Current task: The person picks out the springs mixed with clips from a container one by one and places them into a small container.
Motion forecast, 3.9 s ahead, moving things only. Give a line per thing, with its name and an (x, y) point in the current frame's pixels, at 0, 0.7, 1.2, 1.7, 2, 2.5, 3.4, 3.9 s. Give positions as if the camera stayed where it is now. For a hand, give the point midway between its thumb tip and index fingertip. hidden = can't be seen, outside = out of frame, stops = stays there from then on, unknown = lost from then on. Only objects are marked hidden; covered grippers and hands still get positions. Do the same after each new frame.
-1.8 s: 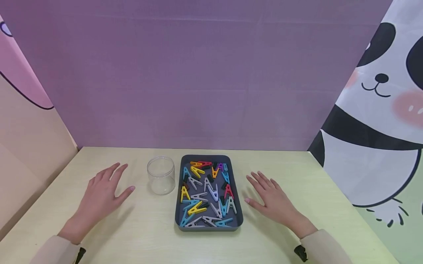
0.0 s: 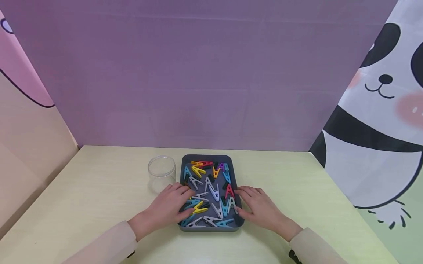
small black spring: (206, 205) (206, 205) (206, 203) (205, 202) (206, 203) (204, 201) (194, 185) (178, 168)
left hand: (203, 200) (213, 201) (216, 202) (217, 203) (217, 205) (216, 203) (209, 187) (191, 168)

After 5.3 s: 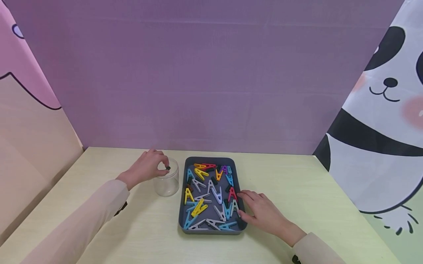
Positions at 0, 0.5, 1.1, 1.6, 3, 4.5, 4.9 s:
small black spring: (168, 168) (160, 185) (160, 185) (160, 185) hidden hidden hidden
left hand: (178, 169) (178, 170) (184, 165) (197, 170) (203, 187) (201, 188) (200, 189)

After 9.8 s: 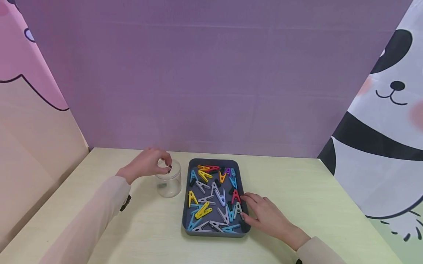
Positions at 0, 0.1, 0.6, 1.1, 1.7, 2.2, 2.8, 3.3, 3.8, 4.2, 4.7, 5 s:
small black spring: hidden (169, 167) (171, 175) (178, 180) stops

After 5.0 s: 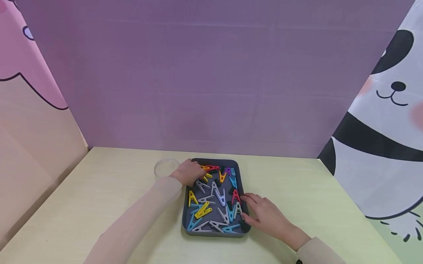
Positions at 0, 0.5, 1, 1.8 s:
small black spring: hidden hidden (196, 174) (182, 163)
left hand: (206, 180) (207, 180) (207, 177) (194, 165)

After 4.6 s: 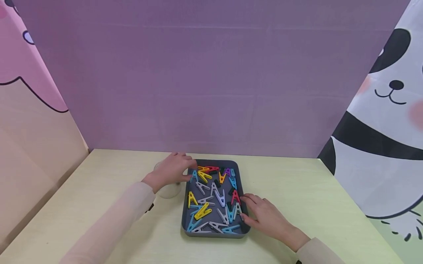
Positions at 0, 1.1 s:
left hand: (203, 172) (212, 177)

